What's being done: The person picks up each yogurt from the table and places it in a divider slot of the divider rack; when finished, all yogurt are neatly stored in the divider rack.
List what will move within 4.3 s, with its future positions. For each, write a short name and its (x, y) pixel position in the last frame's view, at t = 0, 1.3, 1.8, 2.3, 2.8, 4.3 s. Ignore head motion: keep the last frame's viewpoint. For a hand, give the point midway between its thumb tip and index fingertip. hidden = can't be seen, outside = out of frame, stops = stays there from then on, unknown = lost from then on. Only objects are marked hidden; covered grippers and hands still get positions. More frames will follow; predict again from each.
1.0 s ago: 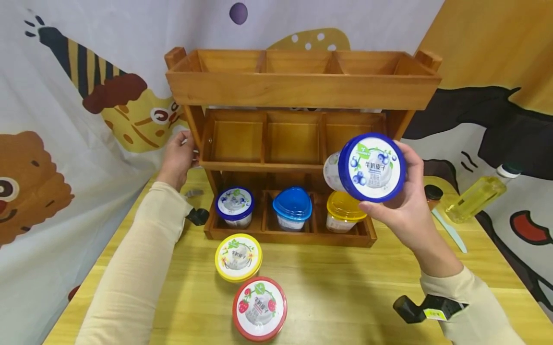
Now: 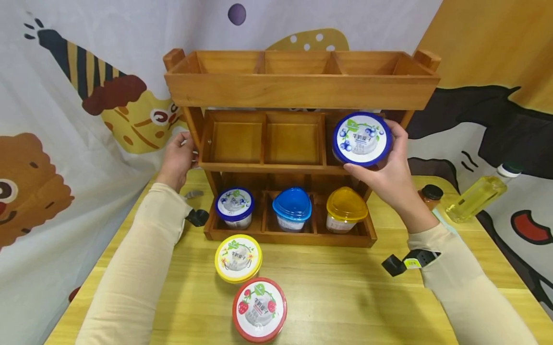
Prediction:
right hand: (368, 144) (367, 141) (380, 145) (351, 179) (306, 235) (270, 300)

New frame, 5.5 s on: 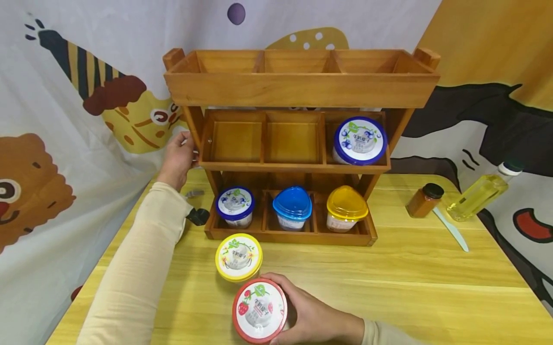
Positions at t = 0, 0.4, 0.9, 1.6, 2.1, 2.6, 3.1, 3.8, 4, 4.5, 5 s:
red-lidded strawberry yogurt cup: (260, 310) (264, 306) (279, 277) (310, 195) (304, 156) (299, 138) (292, 135) stops
right hand: (266, 309) (271, 304) (290, 275) (320, 199) (311, 159) (306, 141) (298, 136) (294, 139) (295, 137) (299, 136) (300, 139)

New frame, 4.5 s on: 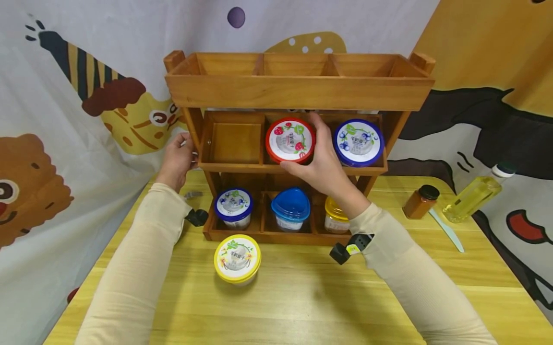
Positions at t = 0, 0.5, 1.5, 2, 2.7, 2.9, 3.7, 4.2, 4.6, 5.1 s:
right hand: (298, 137) (299, 141) (255, 206) (251, 233) (252, 252) (251, 254) (242, 257) (240, 257) (242, 256) (246, 253)

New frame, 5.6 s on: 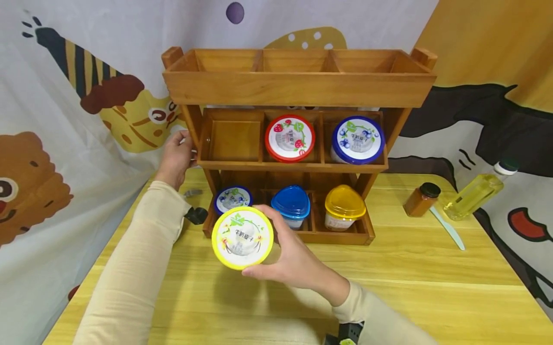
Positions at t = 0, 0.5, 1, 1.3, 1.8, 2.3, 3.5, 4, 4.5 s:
yellow-rimmed round yogurt cup: (243, 238) (234, 206) (234, 174) (231, 154) (228, 137) (222, 135) stops
right hand: (248, 239) (241, 209) (240, 177) (237, 157) (236, 139) (228, 136) (228, 137) (230, 136) (229, 155)

